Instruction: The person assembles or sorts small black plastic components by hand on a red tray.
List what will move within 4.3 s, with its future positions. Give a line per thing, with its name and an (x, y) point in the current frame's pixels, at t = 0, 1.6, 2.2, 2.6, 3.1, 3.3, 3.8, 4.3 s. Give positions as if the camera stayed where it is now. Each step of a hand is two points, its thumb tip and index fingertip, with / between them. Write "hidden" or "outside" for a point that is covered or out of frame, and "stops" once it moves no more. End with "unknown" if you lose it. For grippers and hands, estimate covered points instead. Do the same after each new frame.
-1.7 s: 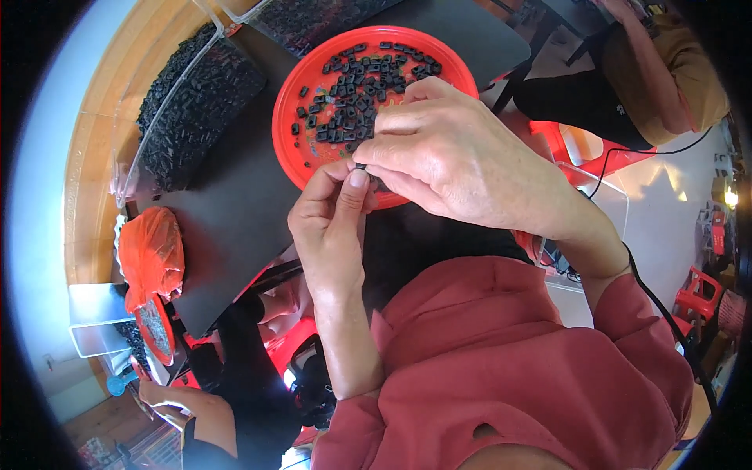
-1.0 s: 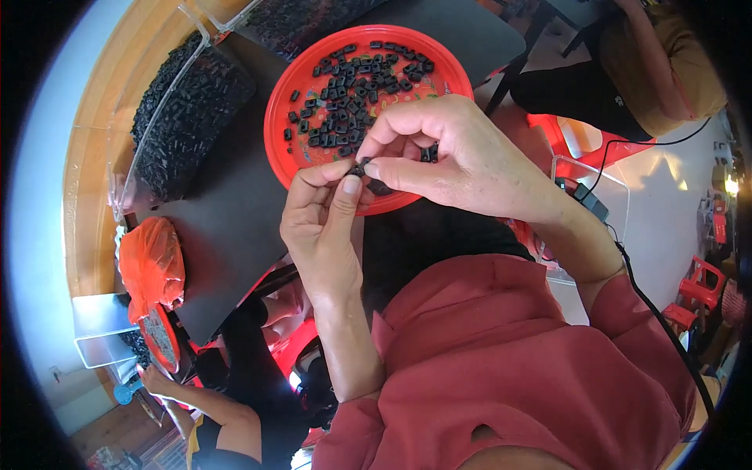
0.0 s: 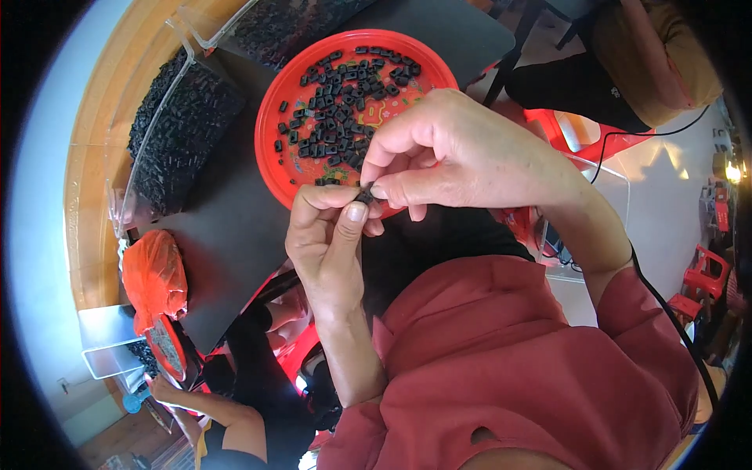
small black plastic housing: (364, 197) (371, 192) (396, 226) hidden hidden hidden hidden hidden
left hand: (357, 201)/(348, 195) (365, 201)/(356, 201) (395, 229)/(383, 228) (342, 205)/(334, 206) (194, 104)/(193, 98) (289, 110)/(287, 103) (310, 115)/(302, 107) (346, 102)/(344, 85)
right hand: (388, 192)/(387, 194) (391, 194)/(393, 195) (407, 235)/(411, 229) (410, 207)/(406, 202) (471, 120)/(460, 122) (471, 120)/(462, 122) (443, 111)/(437, 118) (354, 84)/(368, 95)

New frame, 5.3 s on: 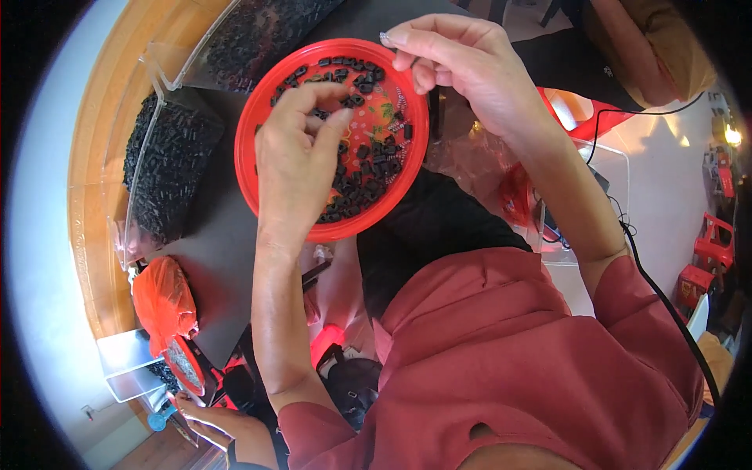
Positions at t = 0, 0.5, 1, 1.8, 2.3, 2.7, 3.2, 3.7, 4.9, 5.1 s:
small black plastic housing: hidden hidden (340, 172) (356, 226) (381, 243) (376, 248) (361, 243) (379, 219) (358, 224) (354, 222)
tiny metal spring: (384, 38) (392, 80) (363, 144) (357, 212) hidden hidden hidden hidden hidden hidden
left hand: (339, 113)/(335, 96) (359, 158)/(353, 146) (340, 180)/(331, 157) (352, 232)/(338, 222) (378, 244)/(367, 236) (371, 249)/(368, 236) (352, 244)/(356, 231) (364, 218)/(367, 203) (347, 228)/(345, 216) (348, 227)/(342, 216)
right hand: (399, 37)/(386, 46) (407, 83)/(398, 87) (380, 147)/(377, 146) (380, 214)/(385, 207) (394, 244)/(405, 234) (410, 128)/(406, 122) (399, 129)/(397, 122) (389, 209)/(384, 204) (380, 222)/(379, 213) (380, 218)/(377, 208)

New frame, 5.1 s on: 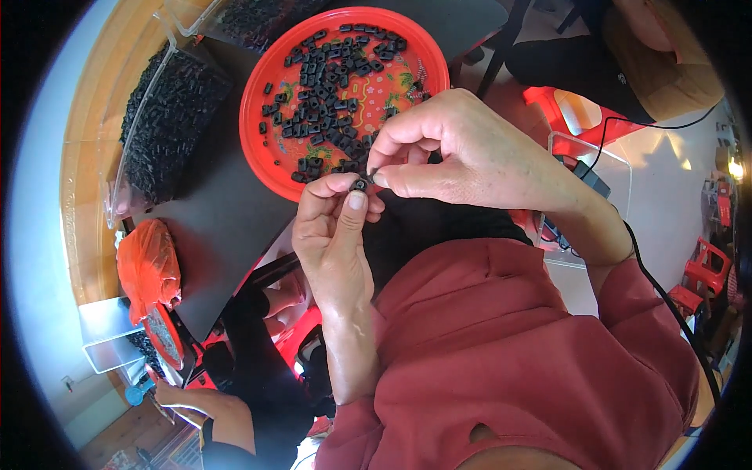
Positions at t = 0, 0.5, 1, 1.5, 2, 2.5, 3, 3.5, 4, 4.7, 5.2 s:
small black plastic housing: (360, 186) (368, 193) (390, 209) (409, 212) hidden hidden hidden hidden hidden hidden hidden
small black plastic housing: hidden hidden hidden hidden hidden hidden hidden hidden (293, 132) (307, 150) (316, 152)
left hand: (353, 190)/(347, 178) (363, 199)/(350, 189) (381, 215)/(370, 209) (404, 214)/(397, 208) (132, 135)/(119, 132) (409, 79)/(401, 74) (369, 89)/(369, 80) (369, 127)/(372, 113) (291, 137)/(288, 123) (296, 158)/(293, 142) (309, 157)/(303, 143)
right hand: (390, 181)/(388, 171) (390, 185)/(389, 179) (410, 202)/(407, 201) (422, 211)/(423, 208) (453, 128)/(445, 135) (470, 78)/(461, 79) (463, 68)/(454, 67) (443, 63)/(437, 59) (378, 77)/(374, 70) (368, 87)/(371, 79) (347, 150)/(349, 139)

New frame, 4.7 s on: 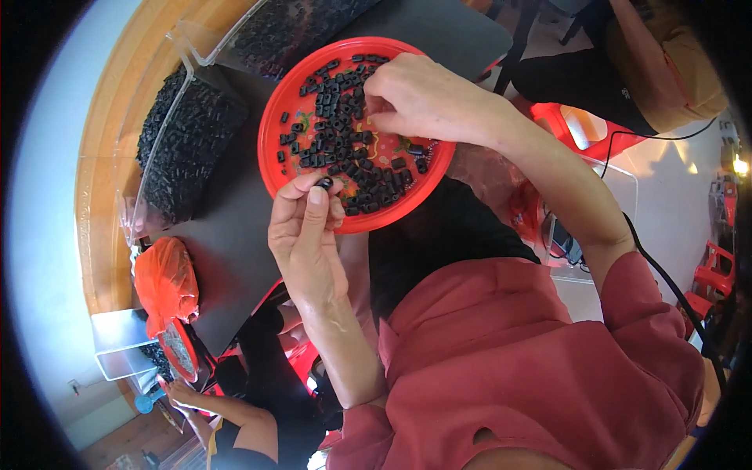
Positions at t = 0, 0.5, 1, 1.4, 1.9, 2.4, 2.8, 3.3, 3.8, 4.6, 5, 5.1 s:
small black plastic housing: (324, 183) (333, 186) (335, 192) (339, 213) (326, 207) (322, 210) (324, 208) (336, 200) (341, 203) (340, 200) (347, 201) (350, 203)
left hand: (315, 191)/(311, 176) (327, 191)/(321, 177) (326, 197)/(323, 181) (333, 216)/(332, 204) (315, 216)/(319, 204) (312, 219)/(316, 206) (312, 217)/(316, 203) (323, 207)/(324, 196) (332, 208)/(329, 197) (328, 206)/(328, 199) (334, 208)/(330, 196) (340, 209)/(334, 196)
right hand: (380, 119)/(383, 110) (362, 185)/(364, 174) (363, 191)/(364, 179) (387, 191)/(386, 183) (390, 101)/(386, 96) (389, 88)/(388, 86) (404, 102)/(405, 96) (365, 169)/(364, 164) (362, 201)/(323, 178) (362, 193)/(345, 188) (370, 199)/(312, 150) (367, 195)/(311, 143)

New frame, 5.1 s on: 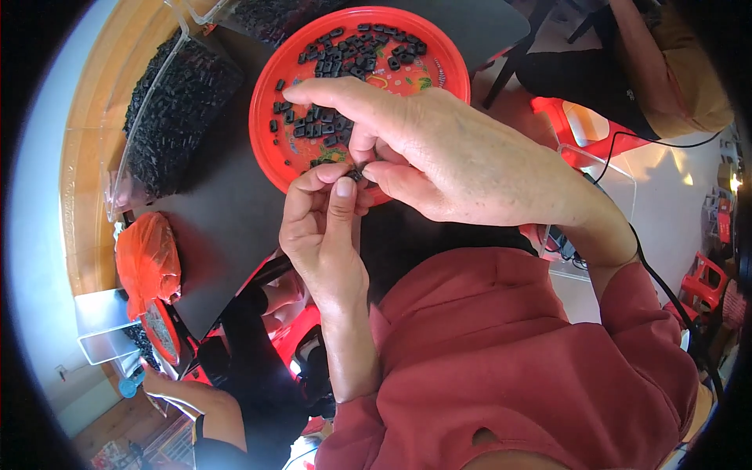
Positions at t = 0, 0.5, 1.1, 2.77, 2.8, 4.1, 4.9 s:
tiny metal spring: hidden hidden hidden hidden hidden (423, 31) (397, 81)
left hand: (341, 182)/(335, 168) (339, 183)/(335, 170) (339, 186)/(333, 173) (237, 49)/(236, 42) (278, 52)/(276, 44) (394, 53)/(382, 48) (365, 102)/(361, 78)
right hand: (374, 168)/(316, 104) (377, 174)/(300, 105) (374, 163)/(331, 77) (478, 96)/(458, 80) (479, 94)/(459, 78) (439, 38)/(429, 39) (415, 90)/(409, 84)

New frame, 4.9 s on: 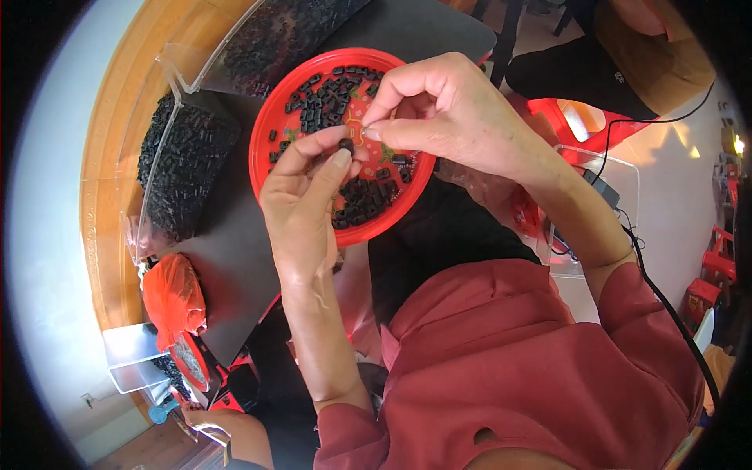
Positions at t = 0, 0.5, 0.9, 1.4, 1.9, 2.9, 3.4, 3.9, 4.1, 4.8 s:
small black plastic housing: (345, 146) (330, 176) (327, 184) (308, 186) (322, 192) hidden hidden hidden hidden (375, 262)
tiny metal spring: (363, 129) (339, 172) (338, 185) (336, 184) (333, 184) hidden hidden hidden hidden hidden
left hand: (340, 152)/(335, 129) (320, 183)/(303, 152) (325, 188)/(297, 157) (307, 190)/(276, 164) (320, 199)/(269, 163) (394, 299)/(342, 223) (385, 281)/(363, 236) (403, 279)/(406, 278) (396, 281)/(397, 278) (363, 266)/(370, 259)
right hand: (379, 135)/(376, 129) (353, 172)/(334, 148) (356, 183)/(329, 151) (357, 202)/(340, 192) (353, 177)/(324, 153) (378, 288)/(332, 261) (390, 279)/(379, 270) (417, 327)/(375, 321) (425, 324)/(365, 333) (401, 278)/(356, 263)

